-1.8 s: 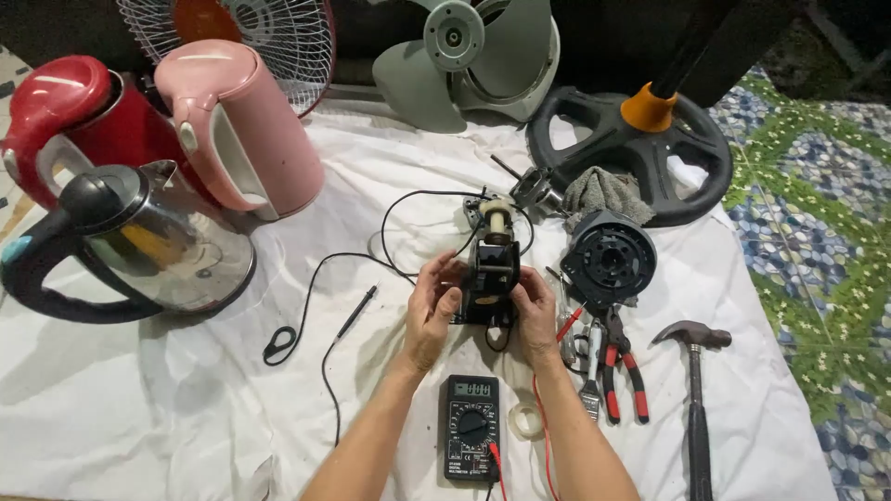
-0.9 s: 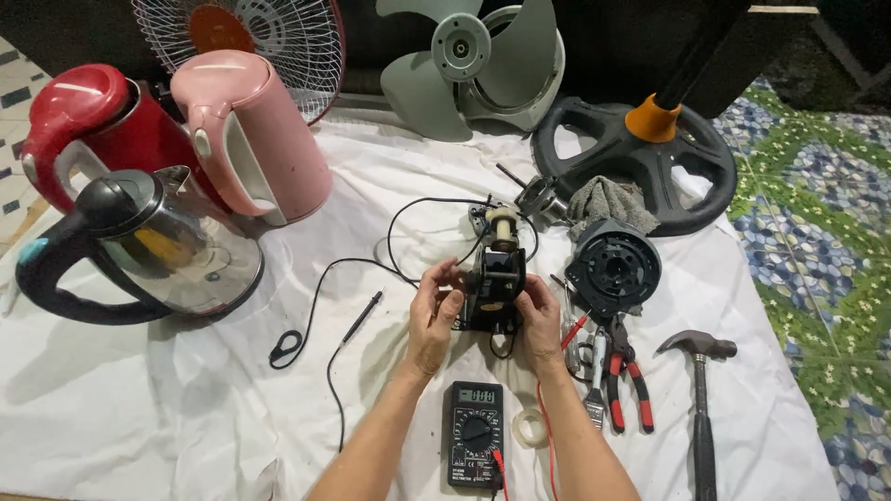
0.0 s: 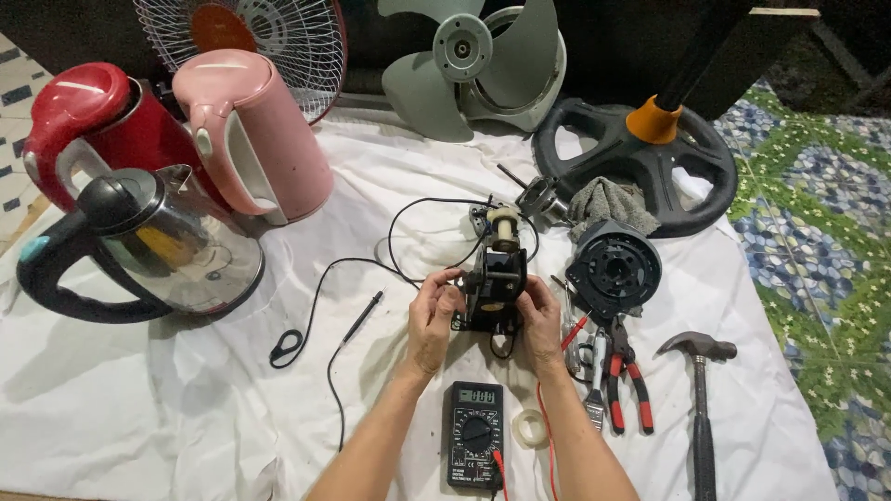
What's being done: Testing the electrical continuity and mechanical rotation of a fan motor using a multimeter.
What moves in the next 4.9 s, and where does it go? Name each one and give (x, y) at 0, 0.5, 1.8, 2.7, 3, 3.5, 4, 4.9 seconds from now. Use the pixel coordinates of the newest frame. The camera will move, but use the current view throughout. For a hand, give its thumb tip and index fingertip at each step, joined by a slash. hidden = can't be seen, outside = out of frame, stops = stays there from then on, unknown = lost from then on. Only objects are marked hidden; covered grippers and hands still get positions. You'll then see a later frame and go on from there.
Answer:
left hand: (453, 287)/(462, 273) (462, 291)/(463, 258) (484, 299)/(470, 268) (476, 294)/(473, 266) (477, 295)/(468, 267) (479, 297)/(469, 270) stops

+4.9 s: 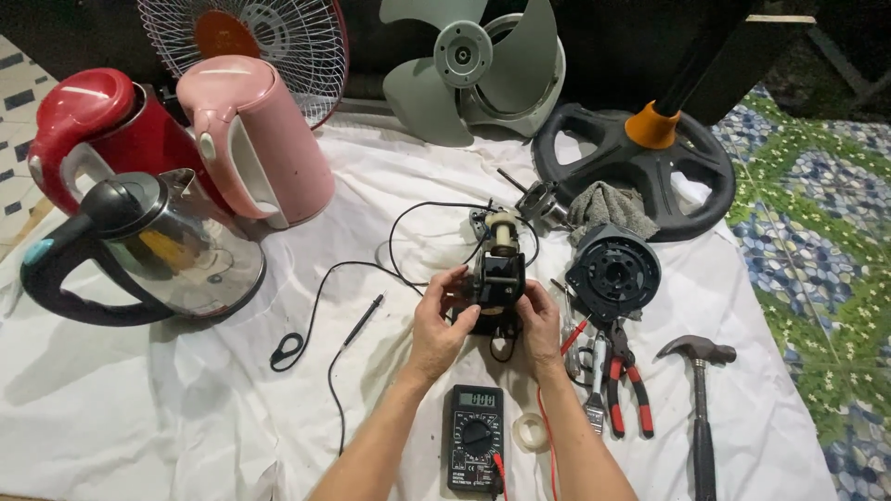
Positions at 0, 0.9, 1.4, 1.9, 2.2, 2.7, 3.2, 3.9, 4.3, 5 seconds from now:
left hand: (482, 306)/(463, 266) (476, 301)/(472, 272) (481, 303)/(466, 266) (474, 305)/(464, 270) (478, 304)/(464, 263) (475, 307)/(462, 267) (475, 300)/(465, 268) (475, 297)/(466, 270) (475, 283)/(464, 286) (478, 297)/(474, 264)

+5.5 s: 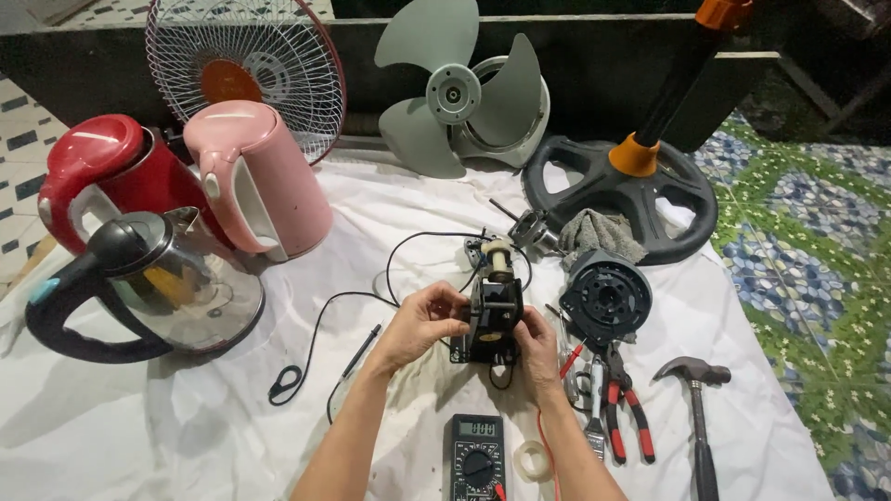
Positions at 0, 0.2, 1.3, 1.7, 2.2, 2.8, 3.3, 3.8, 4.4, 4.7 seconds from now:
left hand: (471, 332)/(468, 303) (472, 337)/(470, 294) (468, 319)/(462, 296) (470, 335)/(465, 314) (469, 333)/(466, 310) (471, 324)/(468, 294) (467, 313)/(463, 294) (457, 297)/(456, 316) (469, 335)/(469, 304) (468, 308)/(465, 332)

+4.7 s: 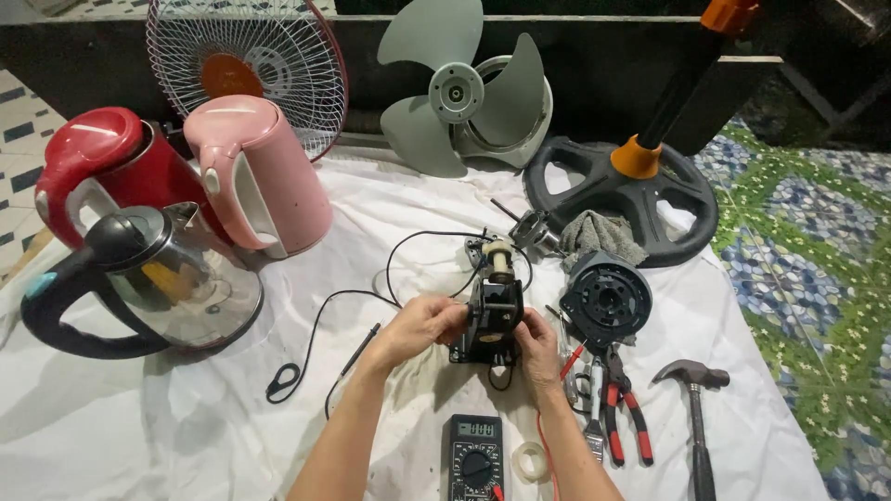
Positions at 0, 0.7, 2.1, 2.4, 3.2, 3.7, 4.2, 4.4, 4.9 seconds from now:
left hand: (469, 308)/(466, 331) (464, 305)/(461, 307) (472, 332)/(472, 299) (473, 313)/(470, 326) (474, 309)/(468, 330) (479, 334)/(477, 312) (477, 333)/(473, 309) (478, 326)/(469, 304) (475, 314)/(469, 307)

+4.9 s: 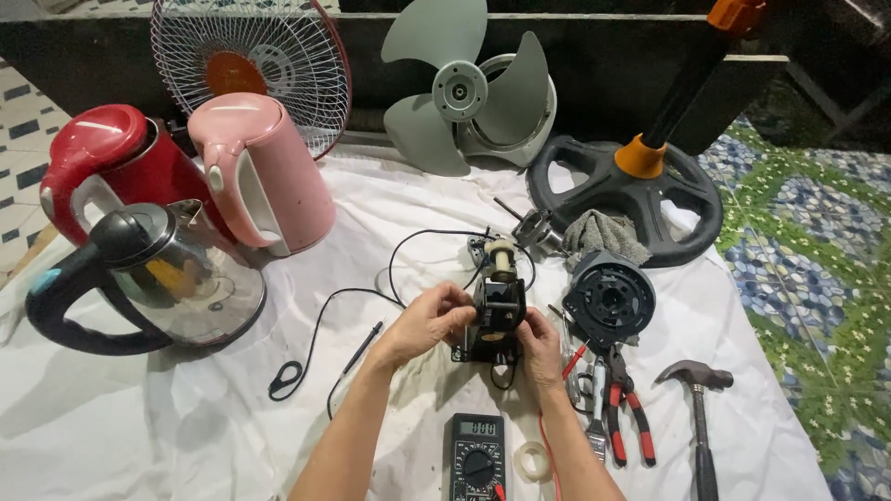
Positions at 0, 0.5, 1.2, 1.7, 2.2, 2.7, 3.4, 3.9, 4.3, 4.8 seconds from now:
left hand: (478, 313)/(472, 307) (481, 319)/(473, 312) (478, 329)/(472, 305) (484, 331)/(475, 312) (480, 323)/(472, 309) (477, 315)/(474, 313) (479, 319)/(474, 309) (480, 317)/(472, 311) stops

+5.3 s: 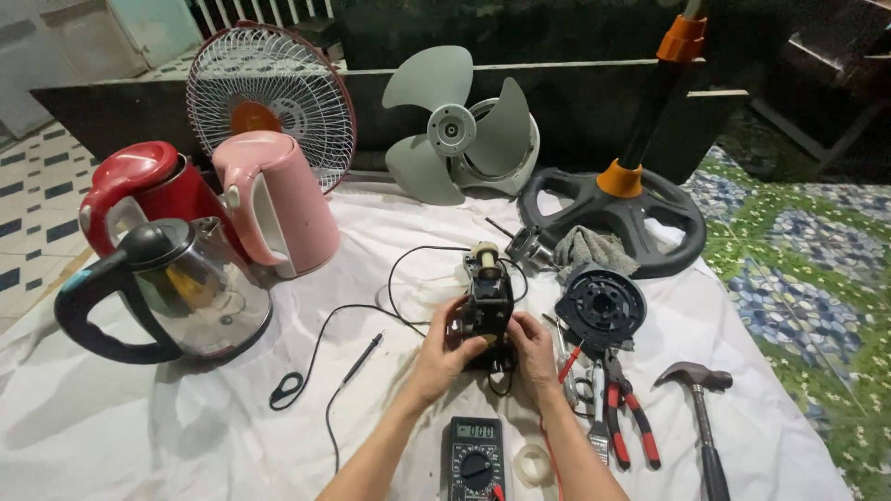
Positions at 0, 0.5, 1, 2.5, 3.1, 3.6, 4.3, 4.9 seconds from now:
left hand: (489, 344)/(468, 300) (476, 347)/(470, 316) (475, 345)/(467, 318) (475, 346)/(469, 318) (473, 348)/(471, 319) (473, 314)/(470, 299) (474, 327)/(472, 306) (463, 320)/(469, 305)

